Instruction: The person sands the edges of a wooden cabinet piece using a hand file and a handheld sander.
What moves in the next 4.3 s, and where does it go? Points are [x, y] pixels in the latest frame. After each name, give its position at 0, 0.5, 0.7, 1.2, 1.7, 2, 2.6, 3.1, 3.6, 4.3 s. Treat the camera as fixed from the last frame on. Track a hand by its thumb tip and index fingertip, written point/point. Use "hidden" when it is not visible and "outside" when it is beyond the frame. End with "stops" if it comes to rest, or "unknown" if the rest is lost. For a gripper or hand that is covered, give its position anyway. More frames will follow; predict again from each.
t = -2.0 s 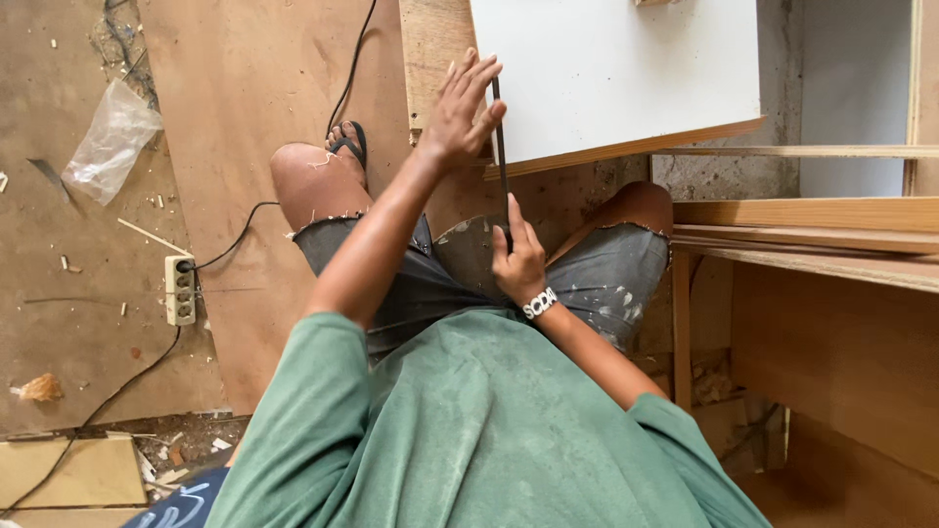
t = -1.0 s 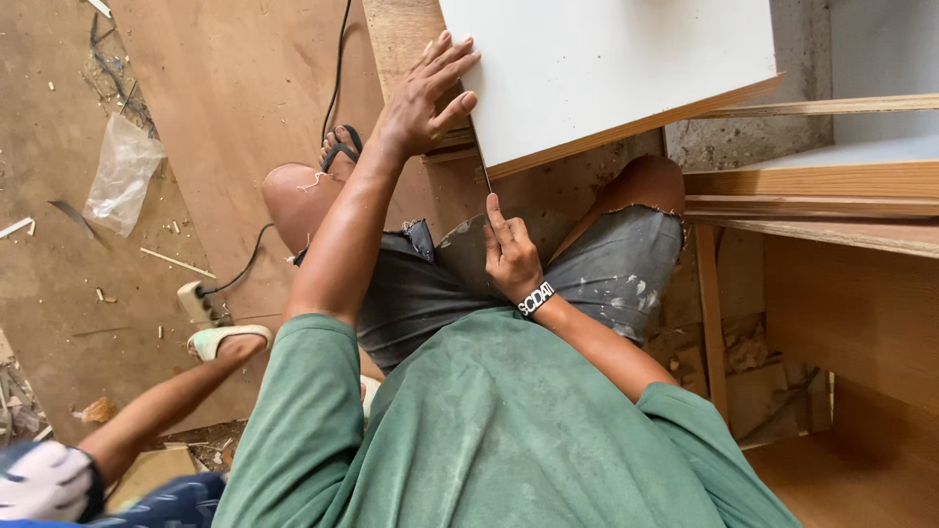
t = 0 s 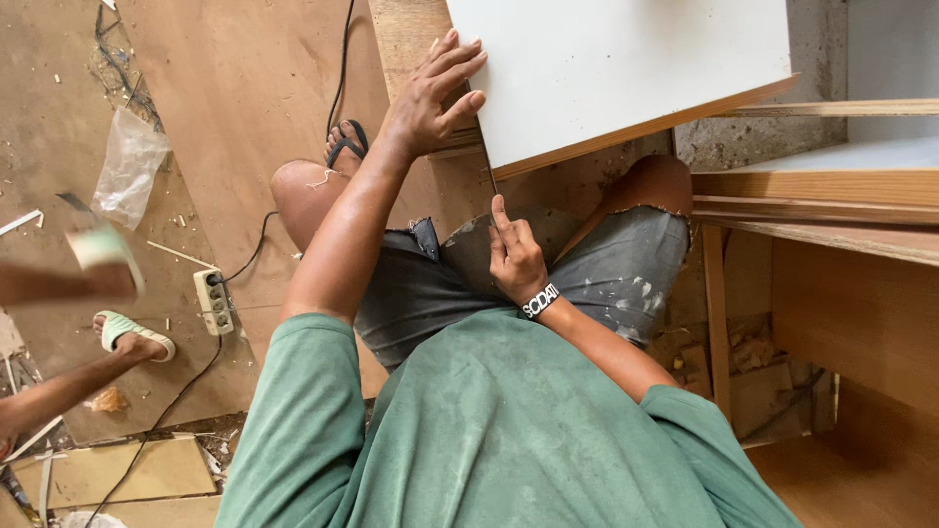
hand file with yellow-black handle: [491, 176] [485, 162] [489, 164] [539, 170] [491, 192] [486, 178] [490, 171] [484, 170] [487, 179] [573, 186]
left hand: [482, 98]/[487, 56] [479, 93]/[453, 32] [479, 91]/[445, 16] [481, 165]/[461, 131] [448, 134]/[431, 103] [482, 100]/[484, 50] [487, 92]/[482, 55] [484, 94]/[481, 59] [479, 88]/[477, 55] [497, 184]/[477, 163]
right hand: [494, 231]/[496, 200] [494, 224]/[494, 197] [495, 222]/[495, 194] [532, 233]/[543, 199] [503, 246]/[505, 213] [499, 237]/[496, 206] [501, 229]/[497, 199] [497, 225]/[494, 195] [503, 234]/[498, 205] [575, 248]/[588, 210]

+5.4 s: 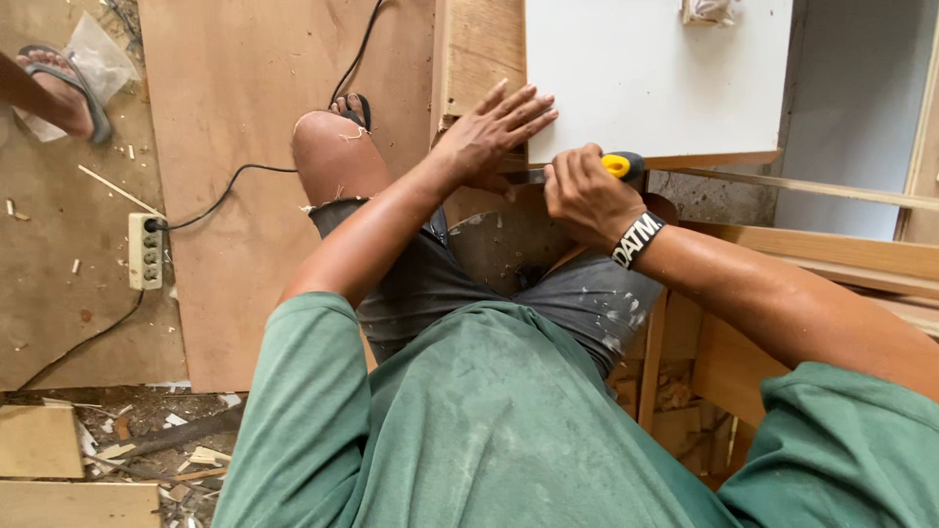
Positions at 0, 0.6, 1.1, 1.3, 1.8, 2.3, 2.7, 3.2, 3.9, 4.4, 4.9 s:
hand file with yellow-black handle: [560, 173] [534, 157] [529, 150] [542, 198] [573, 244] [571, 197] [535, 176] [562, 226] [542, 228] [541, 223] [539, 218]
white laminated panel with wood edging: [654, 79] [654, 79] [654, 79] [654, 79] [654, 79] [654, 79] [654, 79] [654, 79] [654, 79] [654, 79] outside
left hand: [512, 205]/[553, 112] [510, 182]/[557, 115] [525, 168]/[560, 120] [506, 200]/[555, 124] [544, 216]/[527, 171] [514, 202]/[539, 132] [511, 185]/[546, 131] [498, 214]/[517, 141] [494, 167]/[543, 124] [509, 154]/[528, 146] [541, 148]/[540, 161]
right hand: [551, 177]/[570, 177] [534, 173]/[548, 165] [528, 162]/[540, 157] [547, 211]/[555, 200] [568, 245]/[570, 240] [564, 199]/[572, 200] [528, 179]/[543, 176] [563, 235]/[570, 228] [541, 261]/[537, 228] [541, 250]/[528, 238] [541, 232]/[540, 233]

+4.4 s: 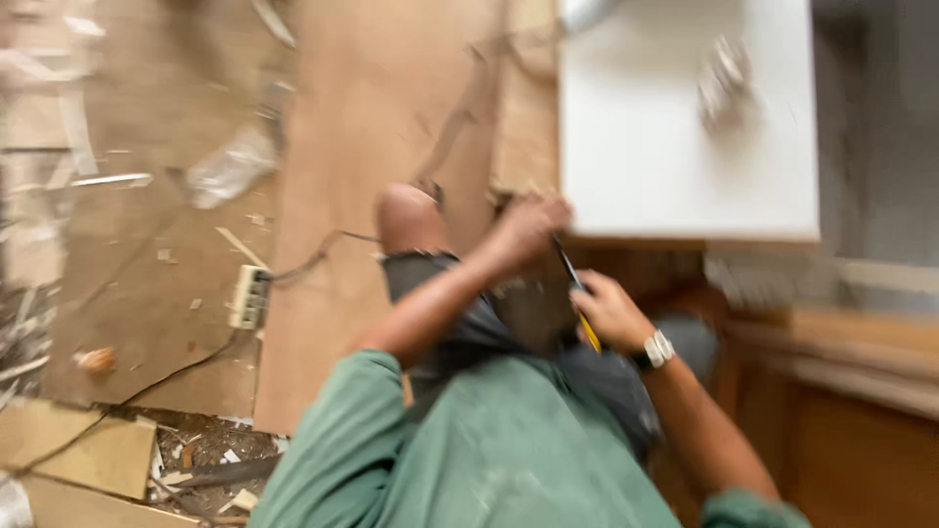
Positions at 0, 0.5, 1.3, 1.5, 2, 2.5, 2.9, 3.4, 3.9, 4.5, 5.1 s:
hand file with yellow-black handle: [572, 279] [582, 286] [613, 280] [657, 290] [691, 324] [693, 324] [696, 336] [748, 344] [779, 329] [747, 271] [749, 259]
white laminated panel with wood edging: [687, 114] outside outside [639, 112] stops
left hand: [551, 224]/[568, 217] [578, 218]/[578, 229] [515, 213]/[514, 230] [523, 227]/[501, 214] [551, 224]/[554, 226] [557, 216]/[561, 230] [553, 219]/[558, 244] [555, 238]/[548, 254] [742, 279]/[732, 207] [779, 213]/[751, 152] [769, 215]/[750, 150]
right hand: [572, 302]/[561, 292] [583, 298]/[582, 300] [615, 294]/[614, 296] [654, 307]/[654, 300] [679, 338]/[675, 339] [682, 340]/[678, 339] [684, 346]/[686, 341] [717, 373]/[733, 361] [749, 361]/[760, 348] [744, 309]/[741, 289] [740, 302]/[743, 280]

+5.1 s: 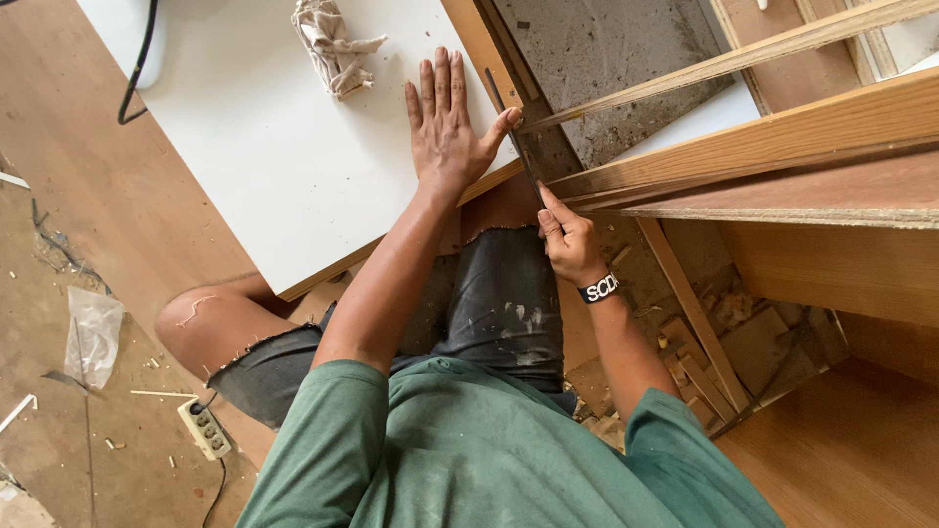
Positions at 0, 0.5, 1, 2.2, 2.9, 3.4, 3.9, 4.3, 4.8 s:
hand file with yellow-black handle: [528, 164] [528, 163] [525, 162] [516, 150] [563, 183] [543, 187] [522, 163] stops
left hand: [514, 113]/[453, 56] [518, 116]/[454, 56] [513, 113]/[452, 57] [511, 109]/[457, 57] [533, 170]/[534, 161] [517, 136]/[488, 86] [512, 117]/[462, 70] stops
right hand: [542, 215]/[538, 185] [541, 214]/[539, 185] [536, 204]/[532, 175] [534, 195]/[532, 167] [569, 232]/[571, 207] [559, 226]/[558, 198] [539, 205]/[533, 179] stops

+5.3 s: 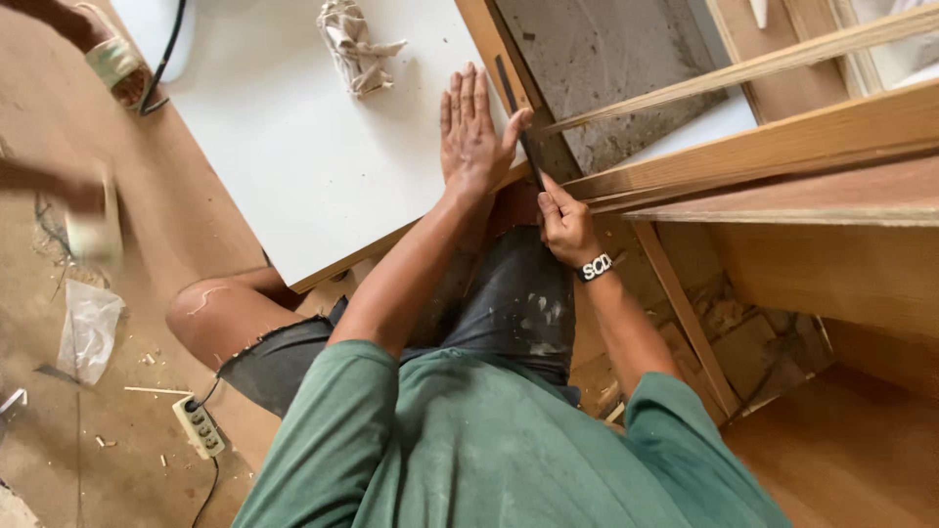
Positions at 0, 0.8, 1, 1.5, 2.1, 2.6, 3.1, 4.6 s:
hand file with yellow-black handle: [531, 153] [530, 156] [525, 139] [595, 157] [567, 176] [545, 160] [543, 162] [572, 119]
left hand: [527, 110]/[477, 67] [521, 106]/[478, 61] [525, 108]/[478, 64] [547, 163]/[548, 156] [521, 174]/[527, 126] [464, 211]/[456, 175] [490, 176]/[503, 139] [425, 162]/[348, 143]
right hand: [544, 192]/[538, 167] [540, 190]/[535, 163] [535, 181]/[533, 153] [595, 210]/[598, 187] [583, 211]/[578, 188] [560, 197]/[553, 176] [549, 193]/[549, 167] [572, 181]/[581, 153]

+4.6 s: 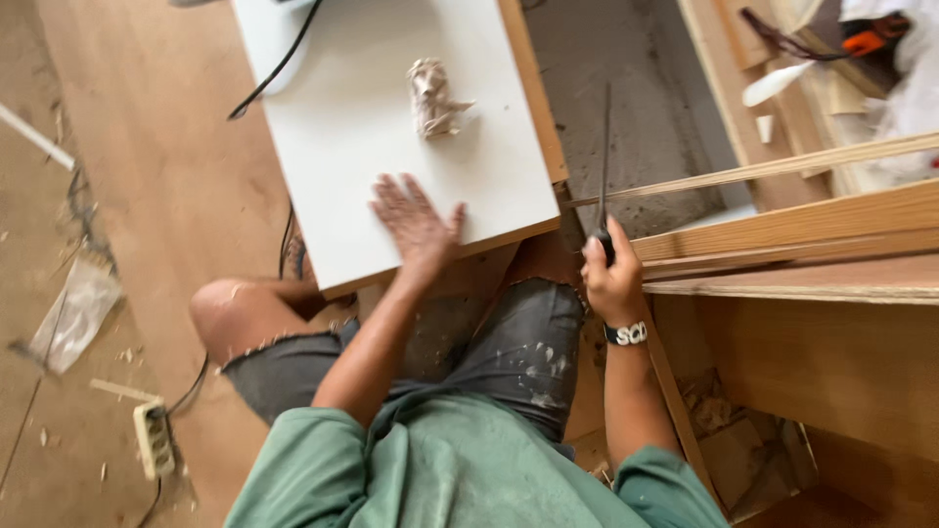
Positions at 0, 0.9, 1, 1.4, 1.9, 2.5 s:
hand file with yellow-black handle: [605, 188] outside outside outside outside hidden
white laminated panel with wood edging: [403, 129] [403, 129] [403, 129] [385, 104] [394, 149] [408, 164]
left hand: [466, 205]/[404, 175] [428, 273]/[419, 228] [398, 276]/[359, 237] [377, 278]/[316, 255] [376, 264]/[308, 238] [418, 319]/[378, 319]
right hand: [599, 238]/[609, 217] [616, 8]/outside [545, 112]/[563, 81] [517, 216]/[520, 194] [508, 159]/[521, 139] [504, 149]/[516, 128]

